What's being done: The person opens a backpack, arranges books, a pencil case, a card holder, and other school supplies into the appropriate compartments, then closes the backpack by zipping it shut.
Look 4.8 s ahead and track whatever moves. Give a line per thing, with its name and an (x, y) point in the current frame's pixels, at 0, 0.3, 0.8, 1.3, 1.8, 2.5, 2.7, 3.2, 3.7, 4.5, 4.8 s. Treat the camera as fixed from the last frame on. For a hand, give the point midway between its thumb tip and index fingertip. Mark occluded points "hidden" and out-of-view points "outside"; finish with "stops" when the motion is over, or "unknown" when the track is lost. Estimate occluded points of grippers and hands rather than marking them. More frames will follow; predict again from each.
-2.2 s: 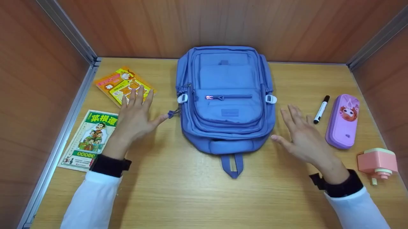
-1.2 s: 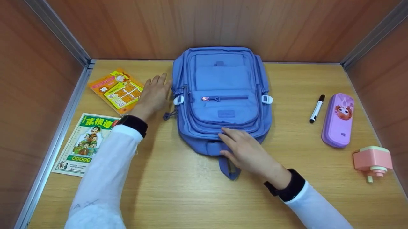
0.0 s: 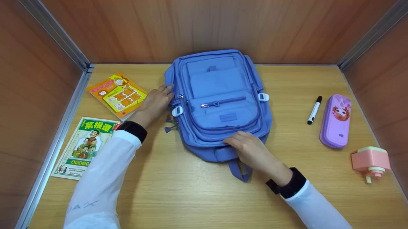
blue backpack: (220, 104) (218, 105) (214, 106) (211, 106) (211, 105) (210, 103) (209, 101) (208, 98) stops
left hand: (169, 100) (167, 105) (162, 113) (163, 123) (164, 127) (170, 132) (174, 133) (180, 137) (187, 138) stops
right hand: (225, 143) (230, 143) (237, 141) (246, 134) (241, 141) (237, 144) (240, 140) (247, 128) (251, 118) (229, 142) (227, 147)

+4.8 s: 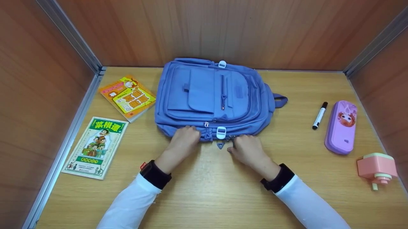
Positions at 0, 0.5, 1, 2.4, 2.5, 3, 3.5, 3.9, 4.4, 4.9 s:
blue backpack: (214, 99) (213, 99) (213, 99) (213, 104) (213, 104) (213, 104) (214, 107) (213, 108) stops
left hand: (191, 139) (188, 137) (185, 136) (173, 129) (173, 128) (176, 131) (226, 147) (225, 145) (221, 148) (214, 150)
right hand: (232, 149) (245, 145) (256, 142) (267, 151) (268, 151) (265, 153) (257, 160) (257, 160) (264, 157) (268, 156)

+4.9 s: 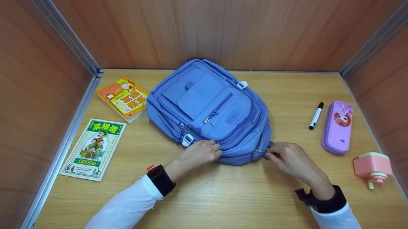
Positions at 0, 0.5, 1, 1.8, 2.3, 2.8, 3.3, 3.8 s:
blue backpack: (209, 111) (213, 113) (218, 115) (224, 114) stops
left hand: (210, 151) (209, 154) (207, 153) (194, 141) (187, 132) (182, 128) (224, 145) (217, 145)
right hand: (264, 157) (273, 156) (279, 159) (276, 159) (272, 157) (270, 154) (267, 154) (276, 139)

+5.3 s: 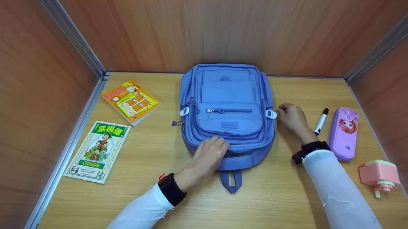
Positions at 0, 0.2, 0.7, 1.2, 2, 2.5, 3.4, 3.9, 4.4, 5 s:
green and white book: (98, 151) (98, 151) (98, 151) (98, 151) (98, 151) (98, 151) (98, 151) (97, 147) (118, 144) (147, 139)
left hand: (221, 147) (221, 145) (223, 137) (212, 134) (124, 131) (96, 148) (83, 157) (64, 152) unknown
right hand: (276, 109) (272, 110) (239, 141) (242, 133) (243, 128) (242, 127) stops

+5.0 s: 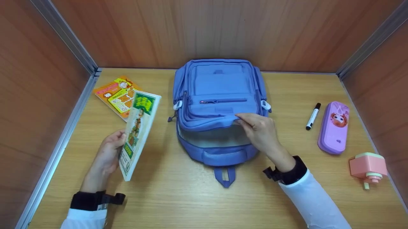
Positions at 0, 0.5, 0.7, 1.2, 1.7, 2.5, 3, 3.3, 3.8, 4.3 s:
green and white book: (138, 134) (178, 159) (186, 167) (209, 146) (220, 136) hidden hidden hidden hidden hidden
left hand: (126, 133) (162, 143) (172, 147) (187, 140) (199, 131) (203, 128) (186, 138) (149, 118) (122, 102) (123, 106)
right hand: (233, 119) (234, 115) (234, 114) (234, 113) (234, 115) (234, 118) (233, 122) (233, 127) (232, 131) (232, 131)

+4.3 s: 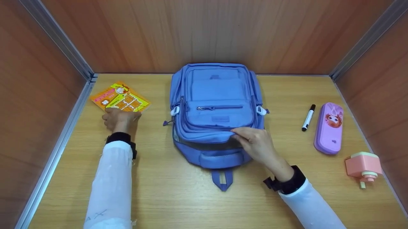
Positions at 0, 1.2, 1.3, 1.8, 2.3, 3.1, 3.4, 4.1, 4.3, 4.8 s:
orange and yellow book: (120, 101) (121, 103) (122, 104) (123, 104) (132, 96) (181, 118) (191, 146) (208, 152) (210, 146) (217, 137)
left hand: (120, 112) (112, 114) (112, 115) (110, 114) (121, 109) (160, 118) (169, 136) (187, 144) (191, 139) (198, 131)
right hand: (229, 134) (229, 135) (229, 135) (229, 135) (229, 132) (230, 121) (229, 117) (230, 115) (230, 116) (230, 121)

